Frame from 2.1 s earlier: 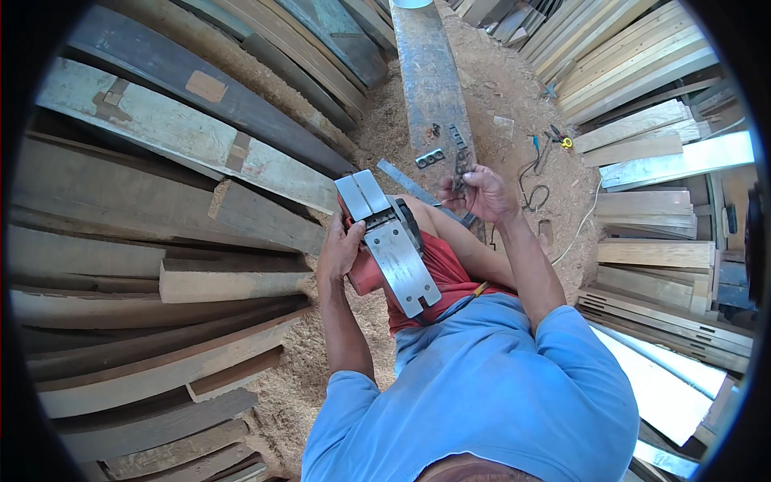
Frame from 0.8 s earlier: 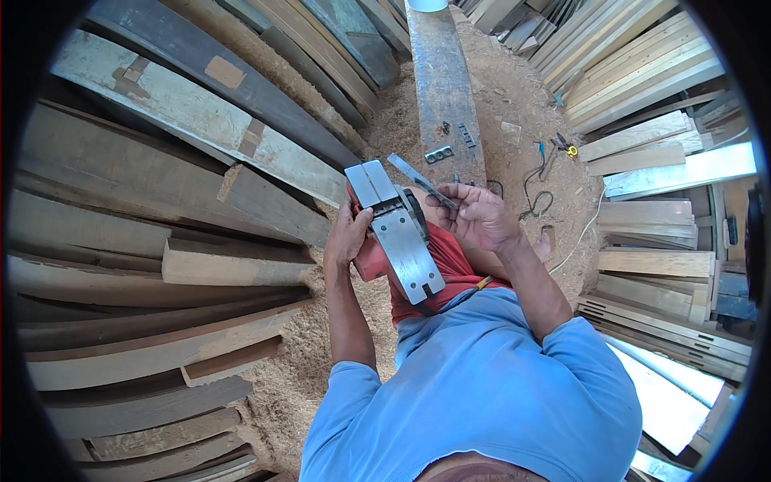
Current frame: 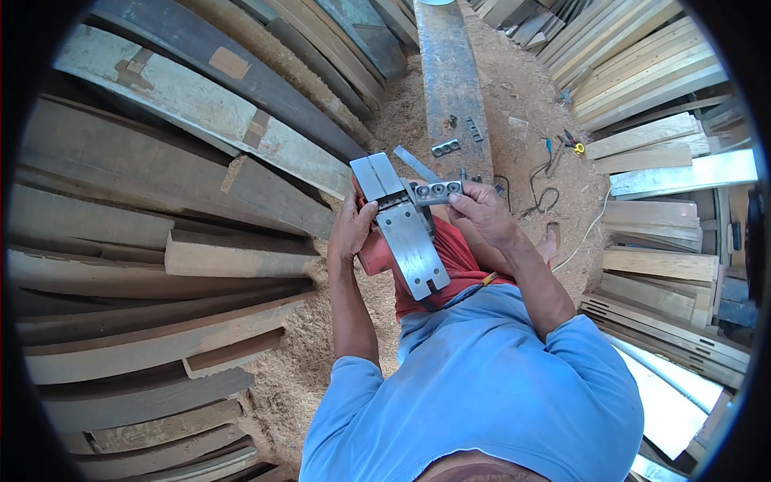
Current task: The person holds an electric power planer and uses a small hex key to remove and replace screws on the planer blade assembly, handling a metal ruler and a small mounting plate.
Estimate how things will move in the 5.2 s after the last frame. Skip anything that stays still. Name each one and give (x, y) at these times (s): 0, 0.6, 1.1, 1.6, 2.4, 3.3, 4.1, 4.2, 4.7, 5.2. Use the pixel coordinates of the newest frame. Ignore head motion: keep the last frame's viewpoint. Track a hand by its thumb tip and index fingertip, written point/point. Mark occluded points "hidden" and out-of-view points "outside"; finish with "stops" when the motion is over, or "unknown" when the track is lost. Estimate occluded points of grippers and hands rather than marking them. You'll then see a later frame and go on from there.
three-hole metal blade mounting plate: (437, 192) (435, 216) (435, 230) (421, 215) (406, 216) (399, 211) stops
left hand: (373, 203)/(371, 196) (384, 219)/(374, 197) (383, 222)/(377, 198) (389, 211)/(382, 195) (372, 195)/(380, 205) (368, 195)/(383, 198) (394, 208)/(377, 197) (393, 207)/(377, 195) (387, 210)/(376, 195) (382, 211)/(372, 199)
right hand: (449, 198)/(444, 196) (446, 206)/(430, 189) (445, 220)/(420, 195) (438, 217)/(430, 201) (420, 226)/(415, 201) (417, 214)/(412, 207) (418, 216)/(408, 208) (419, 217)/(408, 207) (442, 206)/(438, 193) (424, 219)/(417, 207)

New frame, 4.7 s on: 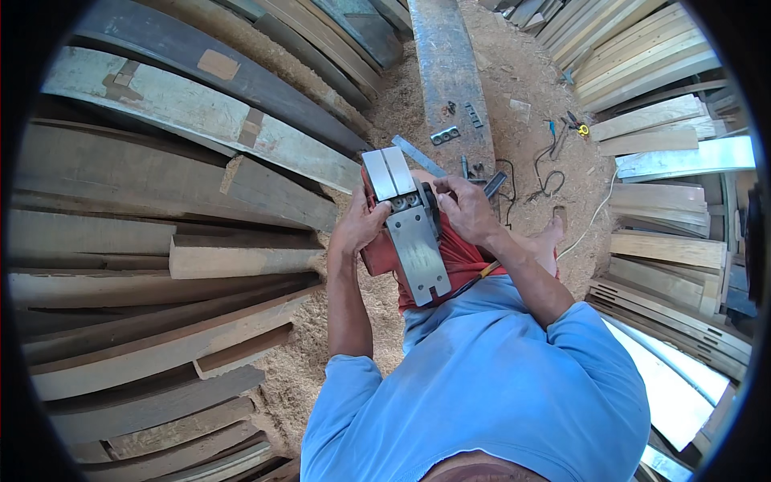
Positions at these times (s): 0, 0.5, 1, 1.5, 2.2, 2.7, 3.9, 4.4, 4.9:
small dark screw: (478, 169) (478, 169) (478, 169) (478, 169) (477, 161) hidden (412, 199) (412, 199) hidden
right hand: (442, 197)/(438, 183) (424, 211)/(416, 199) (425, 213)/(417, 202) (472, 214)/(472, 206) (477, 163)/(479, 162) (464, 203)/(464, 207) (421, 199)/(420, 193) (417, 196)/(419, 190) (409, 192)/(416, 187)

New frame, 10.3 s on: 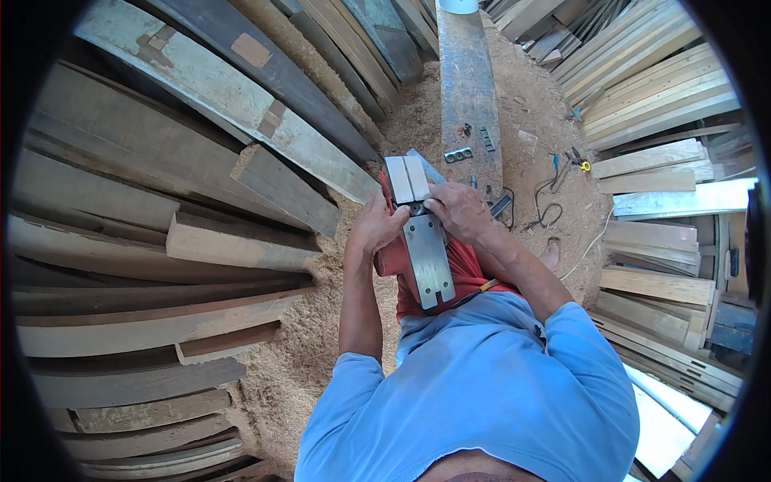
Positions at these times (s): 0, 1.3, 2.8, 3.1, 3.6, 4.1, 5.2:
small dark screw: (488, 188) (488, 188) (488, 188) (483, 189) (460, 185) (416, 208) hidden
right hand: (431, 206)/(433, 200) (432, 208)/(433, 202) (482, 165)/(484, 165) (485, 189)/(490, 185) (467, 187)/(461, 179) (426, 211)/(422, 204) (414, 205)/(422, 200)

